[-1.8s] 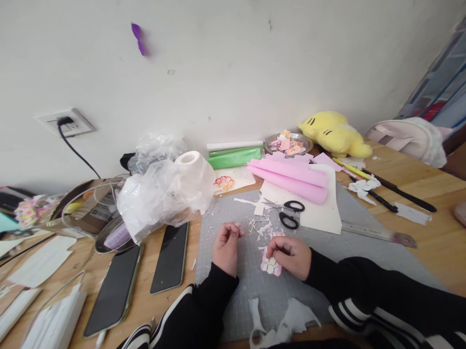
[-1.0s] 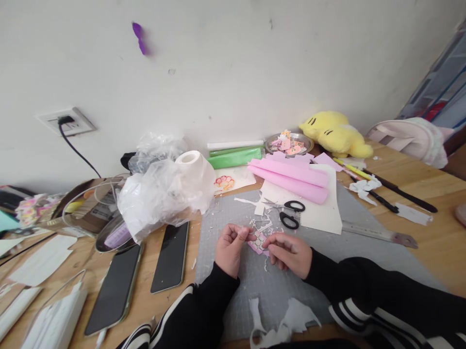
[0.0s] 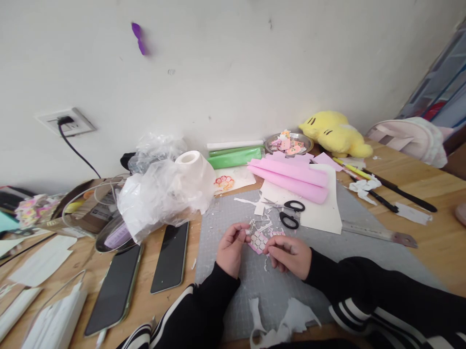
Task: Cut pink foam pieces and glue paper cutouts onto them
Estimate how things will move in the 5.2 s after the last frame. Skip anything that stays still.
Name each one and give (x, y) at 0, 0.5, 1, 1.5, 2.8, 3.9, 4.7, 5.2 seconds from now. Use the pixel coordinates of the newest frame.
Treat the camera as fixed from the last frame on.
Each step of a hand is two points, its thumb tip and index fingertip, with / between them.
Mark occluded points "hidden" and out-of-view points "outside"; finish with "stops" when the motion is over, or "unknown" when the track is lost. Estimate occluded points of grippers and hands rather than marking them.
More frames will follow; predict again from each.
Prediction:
left hand: (246, 230)/(246, 228) (250, 230)/(249, 237) (252, 230)/(243, 239) (254, 232)/(255, 231) (252, 230)/(252, 235) (249, 228)/(248, 248) (238, 224)/(242, 247) (249, 229)/(250, 229)

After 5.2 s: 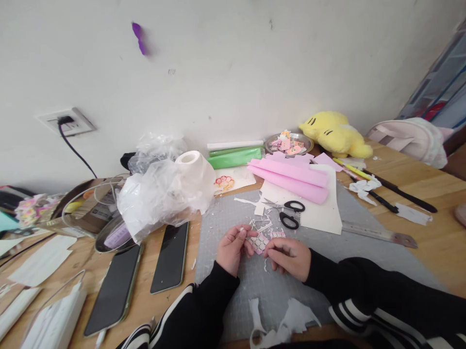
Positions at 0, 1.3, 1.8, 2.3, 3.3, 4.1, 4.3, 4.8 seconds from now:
left hand: (249, 229)/(250, 229) (254, 234)/(255, 233) (257, 246)/(258, 246) (240, 244)/(253, 238) (246, 246)/(258, 246) (247, 246)/(260, 244) (252, 242)/(259, 240) (250, 236)/(252, 238)
right hand: (266, 254)/(265, 259) (267, 253)/(265, 259) (267, 254)/(265, 259) (268, 252)/(266, 257) (272, 250)/(264, 246) (271, 256)/(260, 247) stops

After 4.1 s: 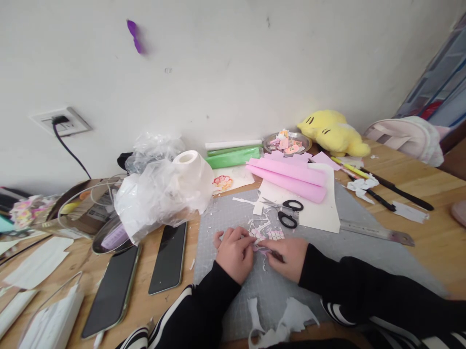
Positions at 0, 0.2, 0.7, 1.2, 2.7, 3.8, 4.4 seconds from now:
ragged translucent white sheet scrap: (284, 321) (284, 321) (284, 321) (284, 321) (271, 274) (263, 246) (257, 262)
left hand: (246, 246)/(258, 243) (251, 242)/(257, 240) (249, 236)/(251, 237) (252, 249)/(261, 247) (256, 248)/(260, 231) (249, 238)/(258, 236) (260, 244)/(262, 234)
right hand: (270, 255)/(258, 246) (270, 255)/(258, 247) (270, 257)/(259, 247) (270, 256)/(260, 248) (266, 258)/(271, 261) (266, 247)/(268, 236) (262, 272)/(259, 263)

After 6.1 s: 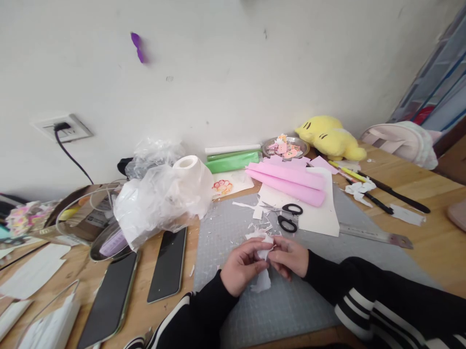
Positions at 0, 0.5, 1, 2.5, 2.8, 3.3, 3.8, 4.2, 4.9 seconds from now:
left hand: (270, 266)/(271, 248) (265, 260)/(263, 240) (267, 264)/(265, 241) (267, 267)/(268, 241) (269, 267)/(268, 242) (269, 267)/(269, 239) (265, 261)/(262, 234) (265, 254)/(259, 241) (257, 254)/(258, 252)
right hand: (270, 257)/(267, 253) (270, 256)/(270, 254) (271, 257)/(270, 255) (270, 259)/(268, 257) (271, 257)/(269, 258) (271, 257)/(269, 256) (273, 265)/(270, 263) stops

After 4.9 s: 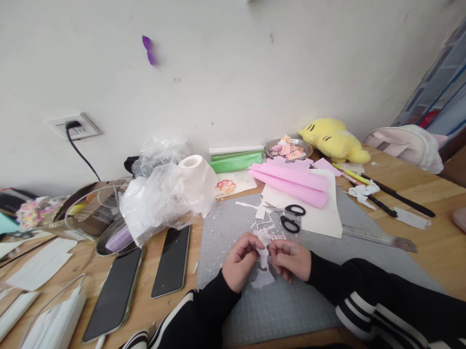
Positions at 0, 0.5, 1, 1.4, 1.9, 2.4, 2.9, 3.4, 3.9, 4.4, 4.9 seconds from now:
ragged translucent white sheet scrap: (263, 266) (261, 269) (264, 265) (264, 264) (258, 259) (262, 260) (256, 255) (262, 262) (262, 259) (265, 264) (263, 258)
left hand: (261, 252)/(262, 251) (263, 248)/(262, 247) (273, 264)/(275, 245) (271, 263)/(271, 241) (263, 253)/(260, 231) (269, 261)/(267, 236) (247, 235)/(261, 237) (270, 258)/(270, 243) (269, 258)/(268, 236) (272, 264)/(272, 242) (268, 258)/(265, 231)

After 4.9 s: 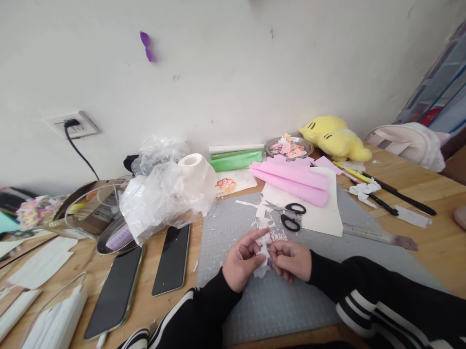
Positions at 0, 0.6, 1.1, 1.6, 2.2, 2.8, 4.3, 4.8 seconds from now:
left hand: (268, 256)/(265, 229) (270, 260)/(269, 236) (272, 266)/(274, 243) (267, 258)/(267, 231) (269, 263)/(271, 237) (269, 260)/(270, 235) (274, 268)/(277, 243) (272, 266)/(273, 239)
right hand: (277, 265)/(275, 263) (276, 263)/(273, 260) (275, 260)/(271, 257) (276, 267)/(275, 264) (274, 262)/(272, 260) (276, 264)/(274, 261) (272, 257)/(270, 252) (272, 260)/(271, 257)

